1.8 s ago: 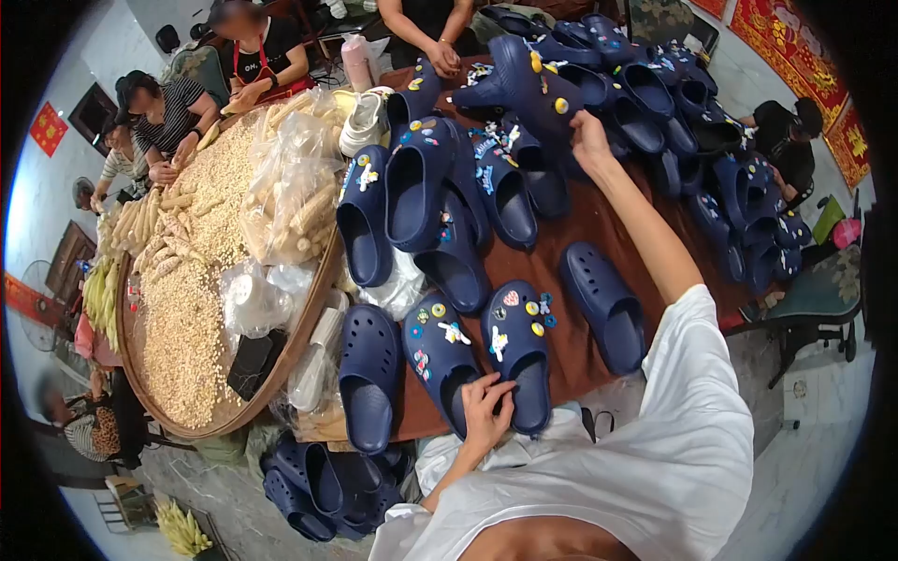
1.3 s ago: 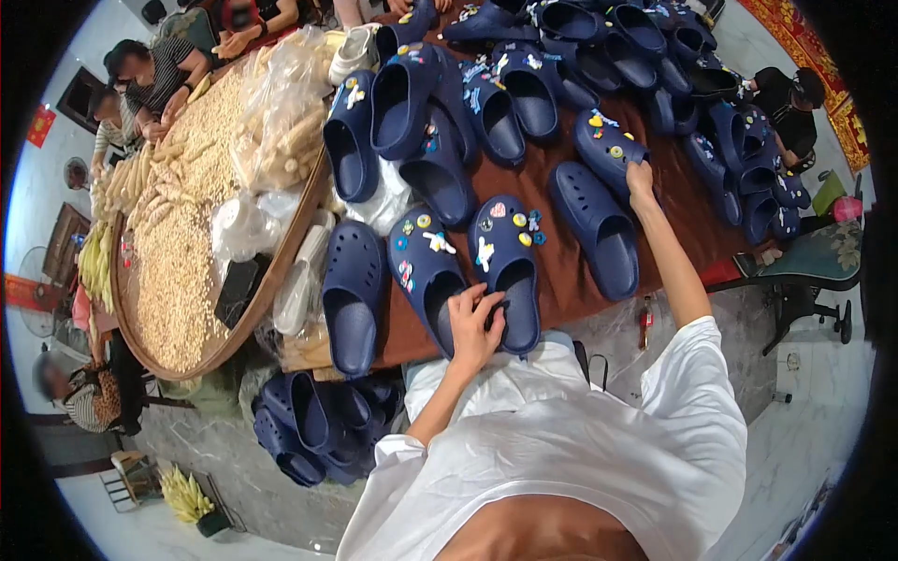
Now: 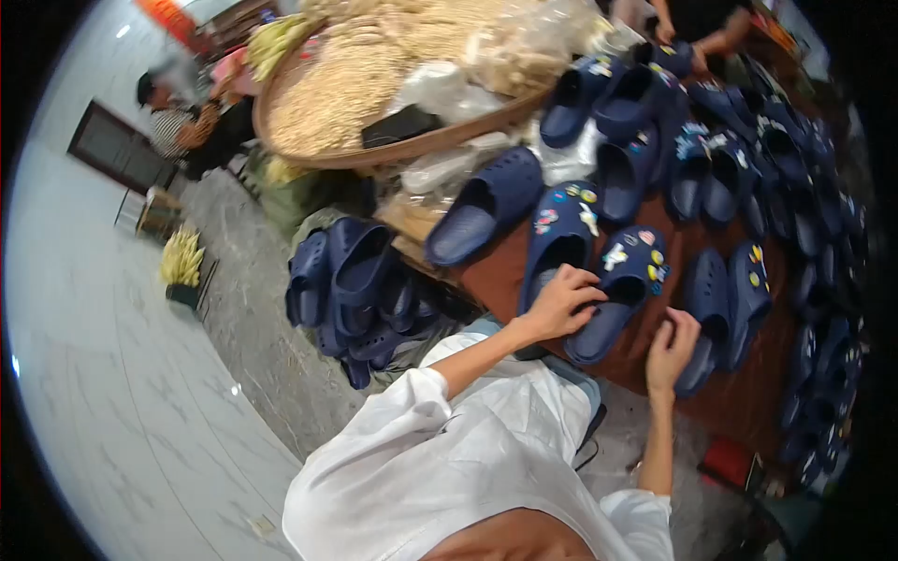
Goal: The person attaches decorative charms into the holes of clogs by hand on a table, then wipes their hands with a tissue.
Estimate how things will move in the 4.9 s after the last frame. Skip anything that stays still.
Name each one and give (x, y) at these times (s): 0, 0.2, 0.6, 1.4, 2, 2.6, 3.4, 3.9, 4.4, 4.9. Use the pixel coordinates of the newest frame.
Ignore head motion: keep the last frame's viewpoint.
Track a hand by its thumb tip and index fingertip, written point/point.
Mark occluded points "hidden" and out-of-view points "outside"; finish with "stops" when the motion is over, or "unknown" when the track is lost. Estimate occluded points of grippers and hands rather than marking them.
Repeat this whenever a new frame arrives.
navy clog with heart, bunny and two yellow round charms: (617, 292) (617, 292) (617, 292) (617, 292) (617, 292) (622, 282) (610, 306) (595, 308) stops
navy clog with open holes: (704, 317) (704, 317) (704, 317) (704, 317) (704, 317) (704, 317) (704, 317) (704, 317) (702, 313) (672, 313)
blue flower charm: (655, 289) (655, 289) (655, 289) (655, 289) (655, 289) hidden hidden (643, 248) stops
small white cartoon charm: (665, 271) (665, 271) (665, 271) (665, 271) (665, 271) (665, 271) (645, 253) (632, 242) stops
left hand: (588, 310)/(602, 297) (591, 306)/(606, 295) (587, 303)/(603, 294) (592, 304)/(605, 296) (594, 304)/(605, 298) (624, 336)/(637, 309) (606, 351)/(619, 327) (592, 358)/(597, 333) (607, 351)/(607, 329) (611, 319)/(613, 316)
right hand: (669, 324)/(672, 310) (644, 325)/(651, 310) (632, 335)/(638, 316) (636, 333)/(639, 325) (638, 334)/(640, 327) (665, 286)/(680, 267) (666, 289)/(672, 278) (648, 258)/(657, 237) (688, 334)/(707, 326) (649, 337)/(663, 325)

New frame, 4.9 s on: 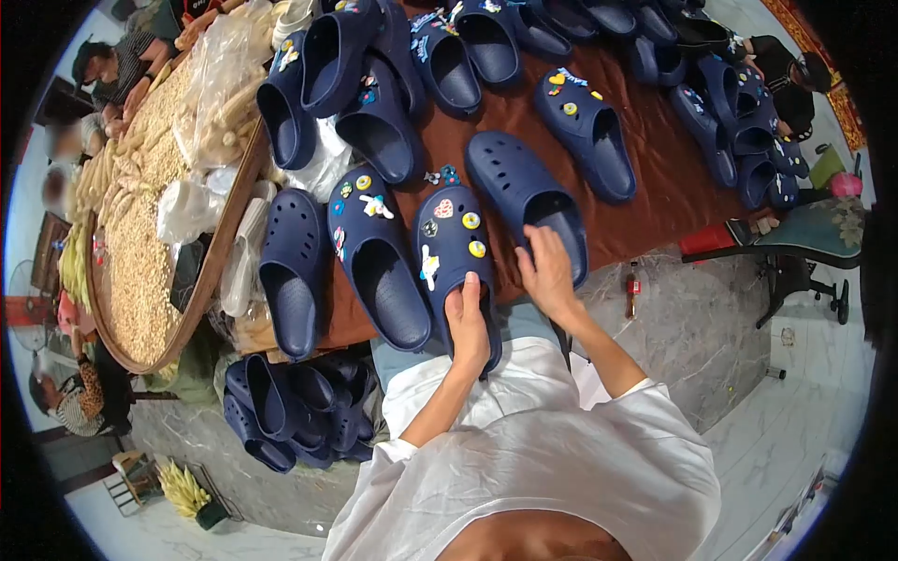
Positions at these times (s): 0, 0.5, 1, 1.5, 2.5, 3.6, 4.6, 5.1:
navy clog with heart, bunny and two yellow round charms: (456, 269) (458, 268) (499, 198) (650, 113) (624, 131) stops
navy clog with bunny, flower and pink charms: (376, 255) (376, 255) (376, 255) (376, 255) (376, 255) (368, 259) (379, 250) (609, 88)
left hand: (469, 275)/(474, 265) (452, 285)/(467, 278) (551, 277)/(539, 230) (494, 287)/(501, 266) (486, 288)/(489, 266) (415, 305)/(407, 286) (415, 302)/(389, 261) (500, 286)/(500, 259)
right hand: (524, 250)/(527, 229) (512, 311)/(523, 276) (554, 290)/(558, 253) (680, 167)/(681, 153) (586, 201)/(584, 186) (448, 215)/(444, 182) (451, 315)/(453, 277) (616, 111)/(621, 108)

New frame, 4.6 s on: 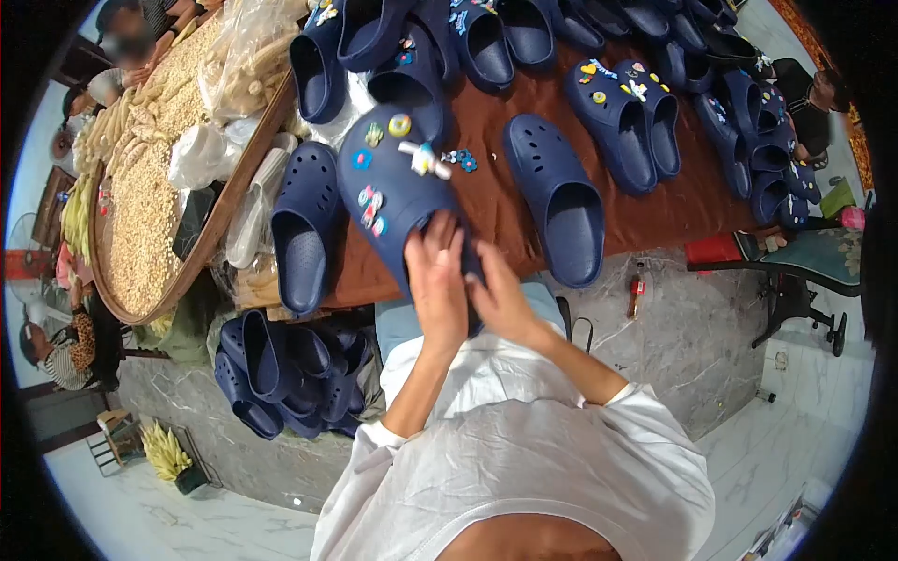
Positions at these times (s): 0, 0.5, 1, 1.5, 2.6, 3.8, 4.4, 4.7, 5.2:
navy clog with bunny, flower and pink charms: (403, 203) (640, 82) (616, 70) stops
navy clog with open holes: (554, 198) (554, 198) (539, 199) (500, 233) hidden hidden hidden hidden hidden
blue flower charm: hidden hidden hidden hidden (473, 149) (480, 235) (470, 251) (463, 252) (486, 265)
left hand: (439, 253)/(414, 214) (518, 257)/(521, 229) (517, 259)/(519, 235) (460, 257)/(464, 243) unknown
right hand: (468, 280)/(474, 241) (645, 105)/(649, 104) (570, 205)/(581, 178) (535, 256)/(552, 228) (474, 151)/(474, 142) (480, 233)/(483, 220) (474, 251)/(473, 242) (470, 252)/(470, 241) (484, 270)/(476, 224)

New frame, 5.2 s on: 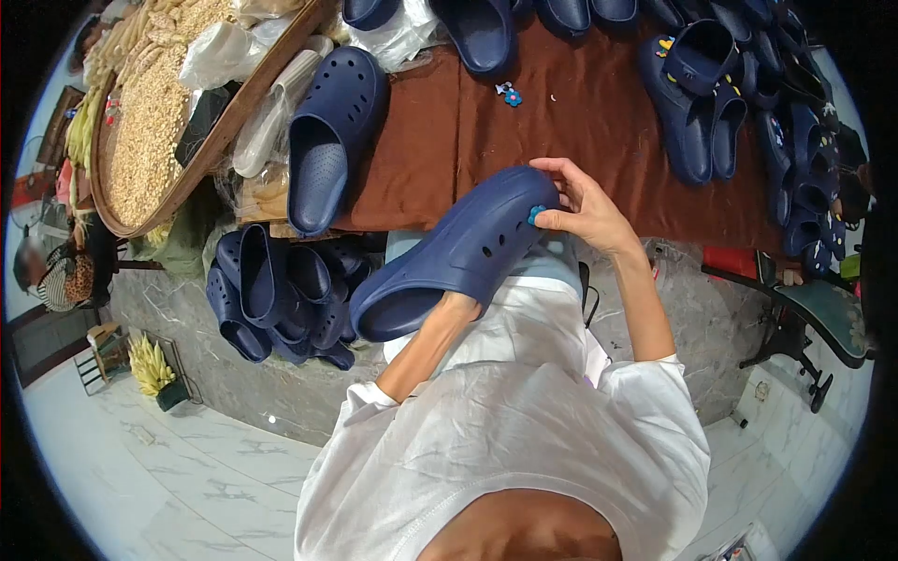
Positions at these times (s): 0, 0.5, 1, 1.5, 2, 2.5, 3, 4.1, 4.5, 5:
navy clog with open holes: hidden (472, 241) (478, 222) (476, 222) (473, 215) (476, 216) (478, 220) (474, 217) (473, 218) (464, 227)
blue flower charm: (536, 216) (543, 199) (537, 181) (536, 180) (524, 160) (527, 160) (529, 166) (521, 165) (522, 163) hidden
blue flower charm: (512, 98) (512, 98) (512, 98) (520, 93) (570, 163) (548, 201) (547, 206) (537, 205) (536, 204) hidden
small white cartoon charm: (504, 88) (504, 88) (504, 88) (504, 88) (504, 88) (504, 88) (504, 88) (504, 88) (510, 85) (489, 195)
right hand: (535, 222)/(532, 169) (545, 202)/(544, 166) (533, 107)/(534, 95) (513, 103)/(525, 92) (563, 176)/(567, 160) (540, 214)/(548, 191) (546, 208)/(564, 173) (524, 103)/(520, 88) (505, 91)/(510, 81) (497, 197)/(498, 188)

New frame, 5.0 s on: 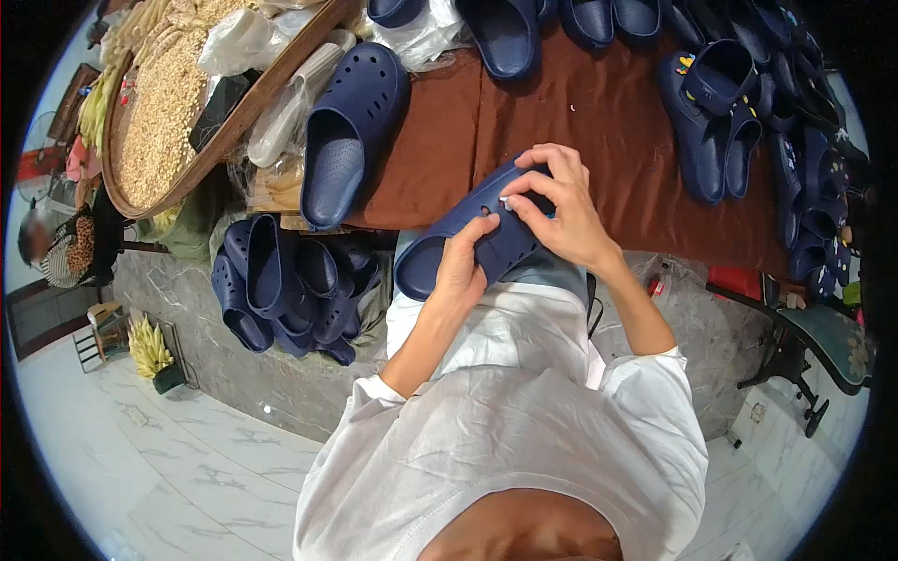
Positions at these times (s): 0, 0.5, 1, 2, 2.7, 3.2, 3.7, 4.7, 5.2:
navy clog with open holes: (477, 231) (477, 226) (484, 223) (502, 192) (502, 192) (502, 192) (502, 192) (500, 198) (477, 198)
blue flower charm: hidden hidden hidden (559, 128) (559, 128) (559, 128) (559, 128) (557, 129) (522, 122)
blue flower charm: hidden hidden hidden (575, 166) (575, 166) (575, 166) (575, 166) (575, 168) (546, 158)
small white cartoon charm: (507, 202) (502, 207) (502, 210) (529, 143) (529, 143) (529, 143) (529, 143) (529, 144) (494, 145)
navy clog with green round, brown and cupcake charms: hidden hidden hidden outside outside outside outside outside (635, 123)
right hand: (514, 204)/(515, 196) (512, 205)/(519, 198) (524, 235)/(518, 216) (602, 183)/(604, 171) (603, 184)/(606, 173) (603, 186)/(606, 173) (612, 144)/(611, 133) (531, 14)/outside (631, 205)/(640, 195)

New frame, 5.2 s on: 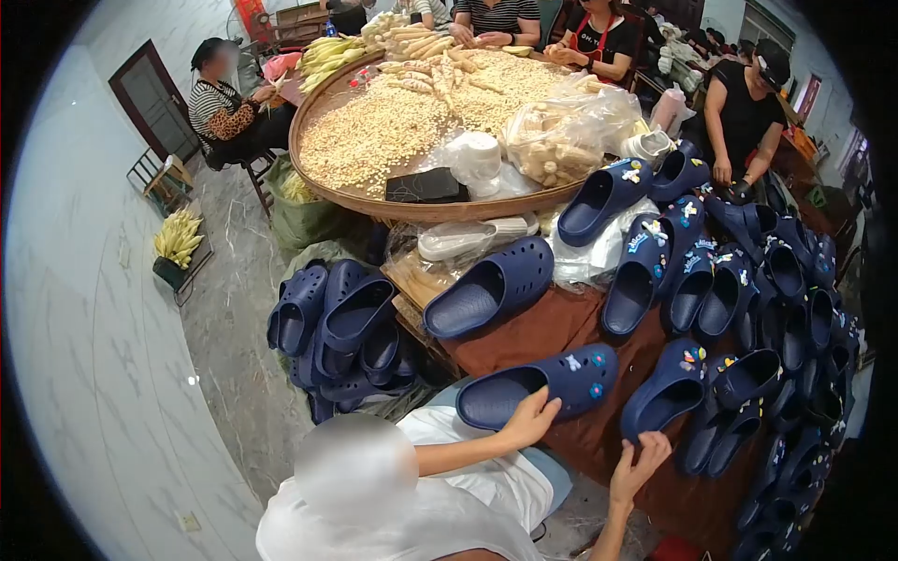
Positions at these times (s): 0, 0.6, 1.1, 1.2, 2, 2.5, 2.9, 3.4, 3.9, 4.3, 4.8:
navy clog with open holes: (537, 388) (540, 356) stops
blue flower charm: (598, 359) (573, 308) stops
blue flower charm: (596, 390) (586, 333) stops
small white cartoon charm: (572, 363) (554, 320) stops
navy clog with green round, brown and cupcake charms: (664, 393) (600, 404) (605, 403) (605, 403) (585, 414) (587, 418) (589, 418) (591, 417) (592, 420) stops
small pink and blue charm: hidden (637, 397) (638, 396) (638, 396) (613, 413) (613, 422) (614, 428) hidden hidden hidden hidden
small white heart charm: hidden (642, 378) (641, 378) (641, 377) (619, 392) (623, 403) (624, 402) (620, 401) (623, 400) hidden hidden
left hand: (558, 402)/(562, 389) (556, 380)/(556, 353) (577, 443)/(592, 420) (588, 437)/(600, 413) (605, 416)/(608, 418) (598, 426)/(600, 427) (603, 426)/(605, 427) (606, 423)/(607, 417) (601, 426)/(613, 404) (597, 431)/(611, 407) (592, 433)/(604, 417)
right hand: (630, 444)/(640, 439) (549, 469)/(556, 460) (607, 437)/(623, 431) (601, 429)/(622, 421) (613, 422)/(611, 425) (619, 416)/(619, 426) (621, 426)/(611, 430) (621, 402)/(629, 410) (623, 396)/(637, 402) (633, 415)/(640, 420) (617, 400)/(638, 403)

